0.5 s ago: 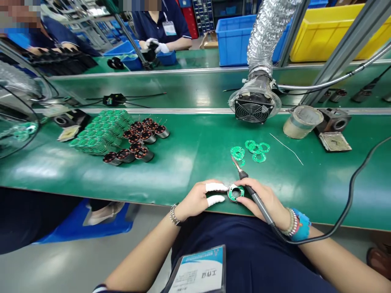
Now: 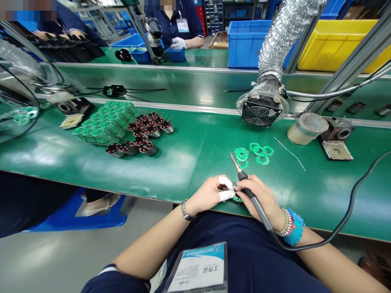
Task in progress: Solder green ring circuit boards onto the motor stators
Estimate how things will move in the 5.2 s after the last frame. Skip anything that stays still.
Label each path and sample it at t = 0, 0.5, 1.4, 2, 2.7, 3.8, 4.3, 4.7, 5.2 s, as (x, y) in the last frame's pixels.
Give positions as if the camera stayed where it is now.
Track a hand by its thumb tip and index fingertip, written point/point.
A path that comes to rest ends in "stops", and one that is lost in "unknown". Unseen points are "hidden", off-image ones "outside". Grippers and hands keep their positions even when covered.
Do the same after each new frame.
soldering iron: (252, 195) (255, 196) (281, 208) (256, 194) (257, 202) (274, 207) (283, 214) (283, 215) (257, 198)
right hand: (242, 192)/(236, 188) (243, 192)/(238, 188) (260, 201)/(251, 198) (243, 200)/(235, 188) (244, 202)/(240, 188) (257, 201)/(249, 191) (263, 209)/(252, 205) (264, 210)/(252, 205) (244, 202)/(236, 188)

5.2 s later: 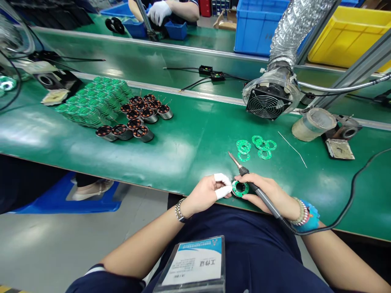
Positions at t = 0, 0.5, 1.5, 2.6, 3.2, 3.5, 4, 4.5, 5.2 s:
soldering iron: (259, 192) (260, 197) (282, 210) (292, 219) (262, 195) stops
left hand: (232, 189)/(231, 187) (238, 194)/(237, 194) (236, 191)/(233, 192) (235, 192)/(232, 192) (236, 193)/(232, 191) (233, 192)/(231, 196) (229, 193)/(231, 194) (229, 195)/(231, 192) (244, 192)/(236, 191)
right hand: (244, 196)/(238, 181) (243, 196)/(246, 180) (263, 204)/(258, 193) (272, 211)/(263, 202) (243, 196)/(245, 180) stops

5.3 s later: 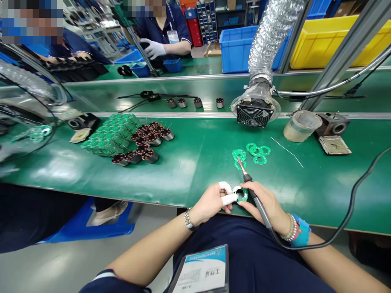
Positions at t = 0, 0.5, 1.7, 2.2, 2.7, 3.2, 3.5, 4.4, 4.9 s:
left hand: (242, 197)/(234, 197) (233, 192)/(232, 197) (231, 194)/(228, 195) (238, 192)/(233, 185) (233, 191)/(231, 190) (230, 196)/(230, 202) (228, 194)/(227, 197) (227, 194)/(229, 195) (234, 193)/(231, 195)

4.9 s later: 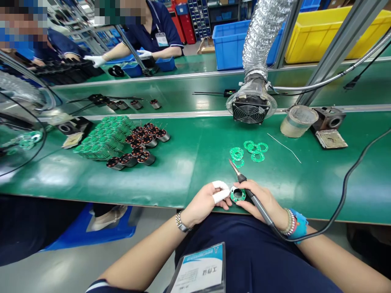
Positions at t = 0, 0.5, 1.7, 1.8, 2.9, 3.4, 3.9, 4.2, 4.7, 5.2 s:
soldering iron: (253, 199) (260, 199) (280, 154) (271, 152) (277, 168) (270, 173) (262, 190) (257, 192) (257, 195) (287, 195)
motor stator topped with green ring board: (238, 195) (239, 195) (161, 109) stops
copper-wound motor stator: (145, 158) (145, 158) (145, 158) (145, 158) (146, 156) (173, 168) (221, 179) (222, 182) (225, 193) (227, 184)
green ring circuit board: (257, 156) (257, 156) (257, 156) (257, 156) (266, 162) (259, 169) (251, 183) (248, 186) (245, 188) (246, 184)
left hand: (233, 192)/(230, 194) (239, 198)/(233, 184) (219, 121)/(213, 110) (235, 156)/(235, 138) (147, 163)/(137, 154) (183, 171)/(180, 169) (220, 196)/(215, 169) (226, 191)/(225, 176) (234, 203)/(232, 184) (230, 192)/(233, 178)
right hand: (239, 202)/(236, 187) (244, 201)/(244, 186) (267, 154)/(270, 142) (258, 155)/(262, 141) (264, 168)/(264, 157) (256, 176)/(256, 164) (253, 189)/(248, 179) (245, 190)/(241, 182) (247, 191)/(241, 192) (271, 191)/(265, 183)

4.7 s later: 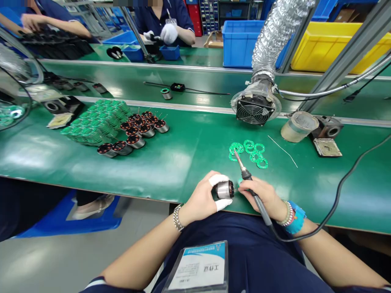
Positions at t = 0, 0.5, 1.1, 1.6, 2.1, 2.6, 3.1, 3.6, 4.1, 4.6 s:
soldering iron: (255, 195) (285, 197) (282, 195) (281, 195) (283, 195) (284, 195) (274, 192) (269, 184) (249, 187) (249, 184)
copper-wound motor stator: (223, 190) (225, 182) (226, 182) (226, 182) (226, 182) (226, 182) (230, 185) (230, 188) stops
green ring circuit board: (242, 187) (244, 184) (244, 184) (244, 184) (244, 184) (244, 184) (252, 186) (248, 185) (234, 186) (234, 187)
left hand: (231, 201)/(231, 183) (227, 190)/(232, 177) (228, 189)/(233, 176) (228, 189)/(233, 176) (228, 189)/(233, 176) (228, 189)/(233, 176) (234, 197)/(233, 178) stops
right hand: (245, 191)/(239, 190) (269, 192)/(263, 184) (264, 192)/(258, 189) (264, 192)/(257, 189) (265, 192)/(259, 188) (266, 190)/(262, 182) (259, 188)/(256, 179) (250, 191)/(254, 172) (232, 194)/(233, 172) (231, 196)/(233, 174)

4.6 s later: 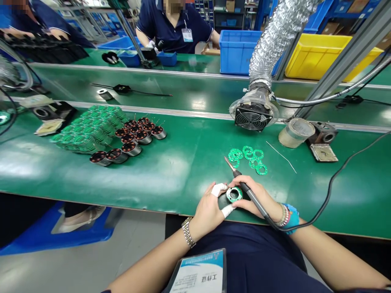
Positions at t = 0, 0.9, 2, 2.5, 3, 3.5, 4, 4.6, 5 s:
soldering iron: (249, 192) (261, 189) (257, 196) (255, 197) (246, 203) (279, 205) (278, 206) (265, 202) (253, 200)
left hand: (234, 206)/(230, 189) (237, 205)/(238, 185) (226, 200)/(229, 197) (233, 195)/(231, 195) (233, 195)/(230, 194) (231, 195)/(227, 193) (231, 194)/(227, 192) (231, 193)/(227, 192) (228, 200)/(228, 195)
right hand: (232, 205)/(233, 182) (246, 191)/(246, 177) (241, 198)/(239, 187) (241, 196)/(237, 187) (238, 196)/(230, 191) (260, 201)/(251, 196) (258, 202)/(250, 198) (252, 200)/(245, 192) (240, 203)/(235, 189)

